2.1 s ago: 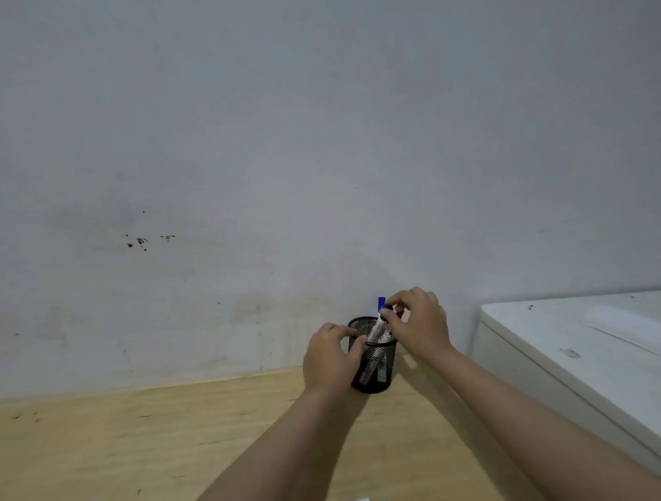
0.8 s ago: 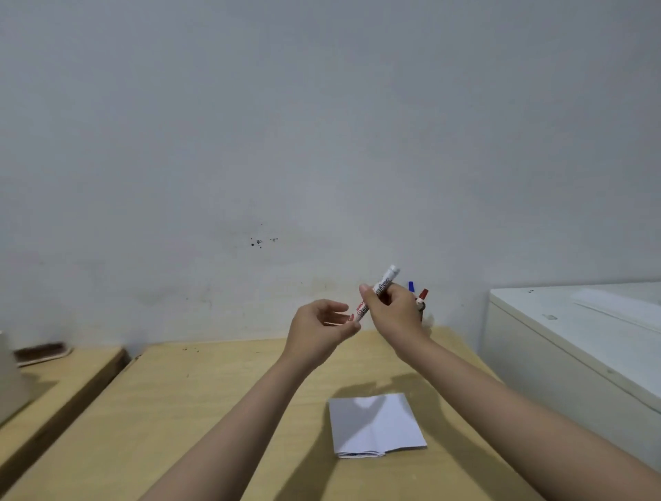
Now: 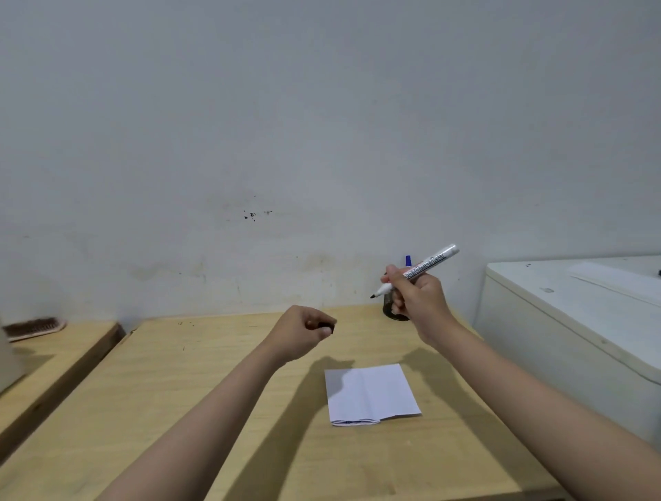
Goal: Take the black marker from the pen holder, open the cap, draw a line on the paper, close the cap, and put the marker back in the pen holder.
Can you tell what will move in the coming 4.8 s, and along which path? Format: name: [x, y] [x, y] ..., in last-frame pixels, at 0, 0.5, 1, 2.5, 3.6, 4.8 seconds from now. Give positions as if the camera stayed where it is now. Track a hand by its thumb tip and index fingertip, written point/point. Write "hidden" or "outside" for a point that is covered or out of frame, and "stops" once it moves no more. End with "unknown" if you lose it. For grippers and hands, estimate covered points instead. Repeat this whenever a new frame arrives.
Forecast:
black marker: [415, 272] [384, 307] [357, 333] [358, 339] [391, 324] [379, 287]
black marker cap: [326, 326] [317, 357] [317, 356] [317, 356] [339, 332] [351, 298]
left hand: [329, 328]/[336, 324] [316, 365]/[322, 359] [334, 392]/[320, 375] [335, 396]/[324, 382] [336, 338]/[342, 328] [353, 298]/[356, 293]
right hand: [388, 265]/[382, 282] [357, 320]/[361, 331] [330, 331]/[338, 345] [337, 340]/[345, 355] [365, 330]/[368, 332] [365, 309]/[368, 286]

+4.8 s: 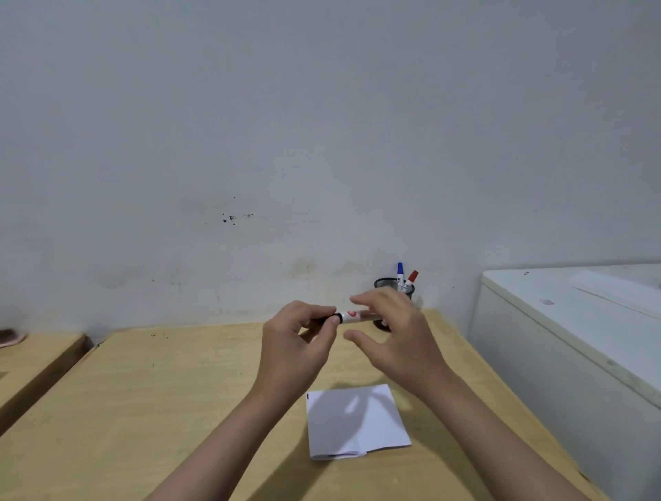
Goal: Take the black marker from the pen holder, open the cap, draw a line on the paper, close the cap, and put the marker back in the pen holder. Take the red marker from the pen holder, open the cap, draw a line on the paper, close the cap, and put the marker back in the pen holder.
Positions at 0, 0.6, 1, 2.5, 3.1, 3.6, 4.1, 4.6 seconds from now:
black marker: [359, 315] [420, 251] hidden [398, 299] stops
red marker: [407, 287] [407, 287] [401, 294] [380, 340] [406, 357] [422, 358] [400, 371] [345, 365]
black marker cap: [333, 318] [444, 231] hidden [411, 275] stops
red marker cap: [413, 276] [413, 276] [411, 276] hidden [345, 389] [289, 366] [294, 376] [294, 373]
left hand: [334, 318]/[338, 312] [392, 286]/[380, 274] [393, 287]/[381, 282] [362, 389]/[353, 370] [348, 391]/[353, 392] [291, 373]/[296, 361] [294, 386]/[291, 363] [317, 421]/[307, 410]
right hand: [348, 330]/[353, 304] [432, 238]/[446, 222] [408, 283]/[412, 268] [372, 329]/[370, 347] [379, 348]/[364, 365] [400, 351]/[386, 361] [358, 361]/[373, 373] [312, 356]/[325, 372]

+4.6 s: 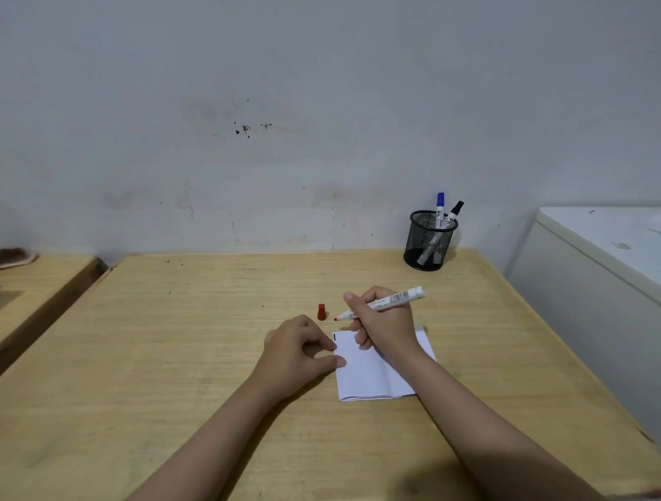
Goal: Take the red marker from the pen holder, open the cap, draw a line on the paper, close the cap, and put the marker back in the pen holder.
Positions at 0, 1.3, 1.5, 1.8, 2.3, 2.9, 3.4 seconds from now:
red marker: [381, 305] [379, 312] [391, 307] [402, 300] [443, 323] [468, 322] [459, 282]
red marker cap: [321, 311] [321, 311] [321, 311] [321, 311] [360, 302] [387, 317] [384, 290]
left hand: [349, 361]/[337, 347] [348, 360]/[339, 347] [348, 358]/[337, 348] [329, 308]/[333, 287] [353, 301]/[358, 293] [382, 321]/[383, 310] [379, 294]/[382, 285]
right hand: [344, 293]/[358, 310] [350, 311]/[362, 324] [360, 294]/[372, 313] [369, 286]/[371, 292] [402, 320]/[402, 312] [418, 328]/[419, 308] [413, 296]/[393, 286]

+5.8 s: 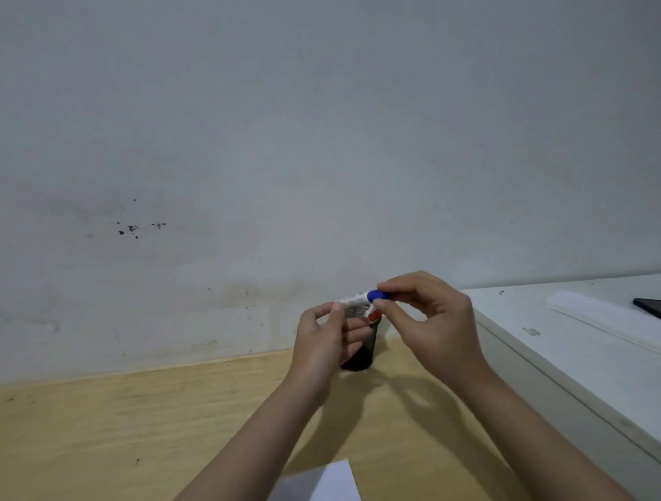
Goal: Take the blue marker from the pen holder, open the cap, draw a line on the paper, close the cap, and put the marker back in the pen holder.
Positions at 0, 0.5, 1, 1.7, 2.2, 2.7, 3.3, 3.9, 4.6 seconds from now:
blue marker: [357, 301] [302, 443] outside [431, 488] [386, 484] [327, 441] [294, 455] [290, 455] [311, 444]
blue marker cap: [377, 296] outside outside outside [211, 449] [211, 455] stops
left hand: [339, 302]/[343, 304] [303, 449]/[302, 424] outside outside [216, 459]/[217, 423] outside outside outside [223, 462]/[222, 439]
right hand: [380, 301]/[380, 289] [346, 442]/[347, 412] outside [388, 467]/[370, 461] [343, 474]/[340, 489] [283, 430]/[298, 450] [256, 458]/[265, 476] [253, 462]/[264, 478] [273, 431]/[274, 446]

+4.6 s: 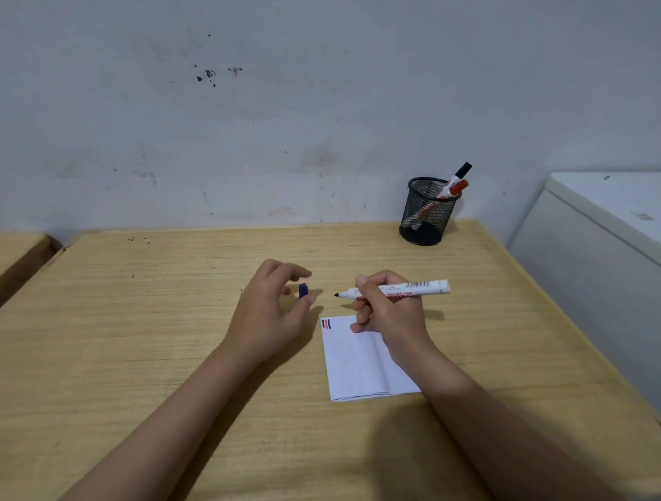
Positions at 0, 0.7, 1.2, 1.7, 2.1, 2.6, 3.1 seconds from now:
blue marker: [393, 290] [467, 309] [503, 323] [534, 303] [510, 279] [442, 270] [504, 151]
blue marker cap: [303, 290] [358, 286] [364, 304] [409, 329] [405, 315] [410, 251] [559, 120]
left hand: [314, 297]/[312, 281] [347, 289]/[348, 280] [352, 309]/[356, 298] [407, 346]/[401, 319] [396, 319]/[403, 310] [414, 255]/[410, 234] [424, 192]/[409, 173]
right hand: [357, 279]/[359, 289] [420, 306]/[417, 298] [446, 324]/[441, 309] [480, 335]/[431, 293] [451, 297]/[418, 287] [426, 272]/[427, 239] [526, 132]/[558, 104]

